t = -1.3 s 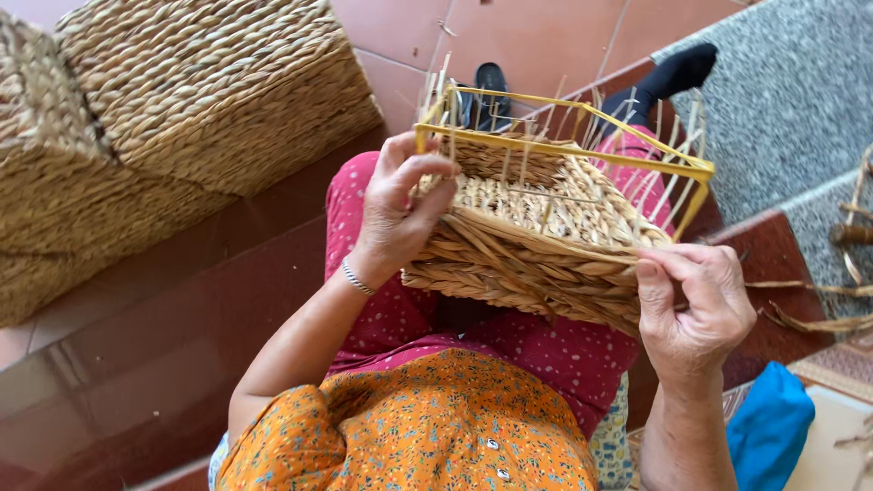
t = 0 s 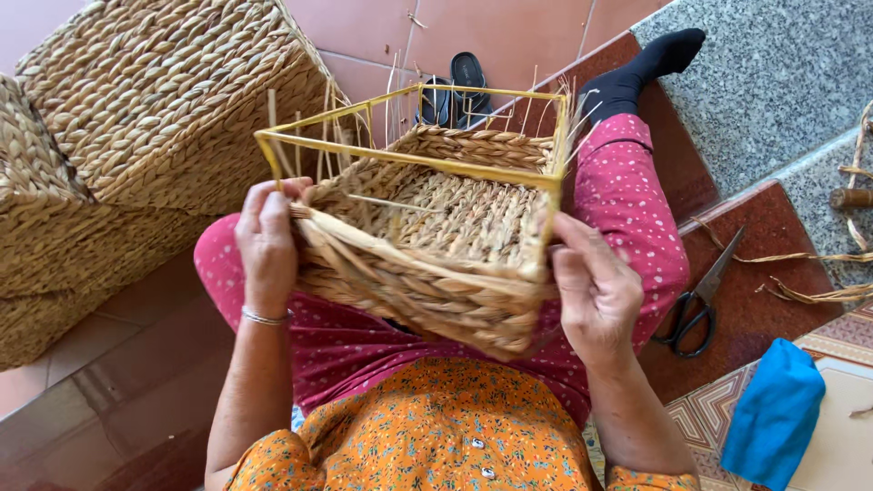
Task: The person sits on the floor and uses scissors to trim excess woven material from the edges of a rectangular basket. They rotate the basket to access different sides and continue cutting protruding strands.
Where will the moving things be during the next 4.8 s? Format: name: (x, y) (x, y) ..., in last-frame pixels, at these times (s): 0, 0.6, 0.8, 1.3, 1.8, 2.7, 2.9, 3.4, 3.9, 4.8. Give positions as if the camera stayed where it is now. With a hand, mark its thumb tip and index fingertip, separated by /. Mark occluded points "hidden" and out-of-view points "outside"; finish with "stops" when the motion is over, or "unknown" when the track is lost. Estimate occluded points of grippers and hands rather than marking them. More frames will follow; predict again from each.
unfinished rectangular woven basket with yellow frame: (426, 225) (402, 210) (399, 205) (398, 214) (464, 208) (487, 199) (484, 196) (495, 185) (477, 176) (447, 206)
left hand: (276, 194)/(296, 190) (229, 160)/(254, 164) (224, 159)/(249, 164) (215, 168)/(230, 160) (271, 154)/(286, 150) (332, 174)/(337, 170) (331, 178)/(338, 175) (349, 184)/(345, 181) (368, 194)/(360, 189) (367, 179)/(362, 170)
right hand: (557, 254)/(557, 221) (465, 197)/(463, 181) (463, 186)/(466, 168) (578, 143)/(586, 132) (654, 154)/(654, 143) (615, 163)/(620, 151) (608, 152)/(604, 139) (590, 159)/(596, 140) (560, 152)/(566, 145) (373, 163)/(369, 164)

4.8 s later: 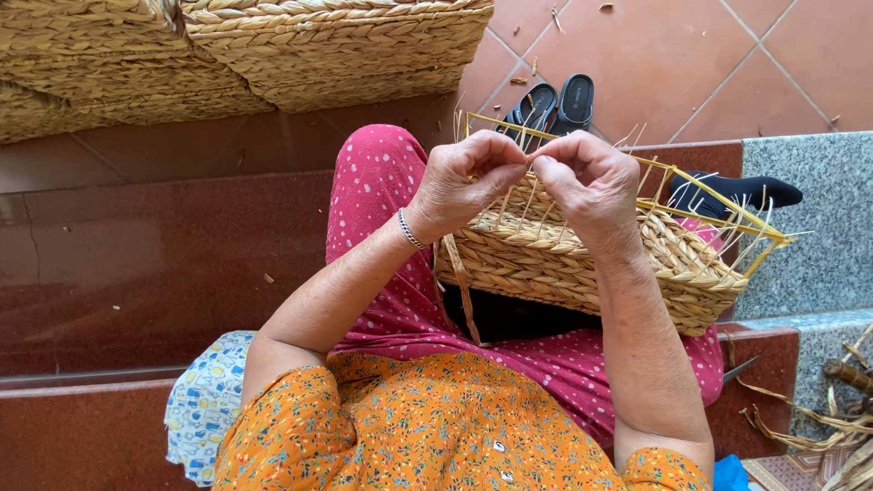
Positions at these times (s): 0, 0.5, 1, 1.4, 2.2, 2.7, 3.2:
unfinished rectangular woven basket with yellow frame: (593, 239) (593, 239) (593, 239) (593, 239) (611, 247) (585, 230) (609, 212)
left hand: (521, 170)/(520, 157) (530, 166)/(530, 153) (536, 166)/(534, 155) (533, 167)/(531, 154) (474, 204)/(472, 194) (441, 164)/(447, 163) (498, 89)/(481, 77)
right hand: (541, 159)/(537, 158) (542, 158)/(539, 162) (546, 158)/(540, 160) (547, 157)/(543, 158) (740, 316)/(761, 313) (695, 285)/(694, 272) (722, 283)/(716, 260)

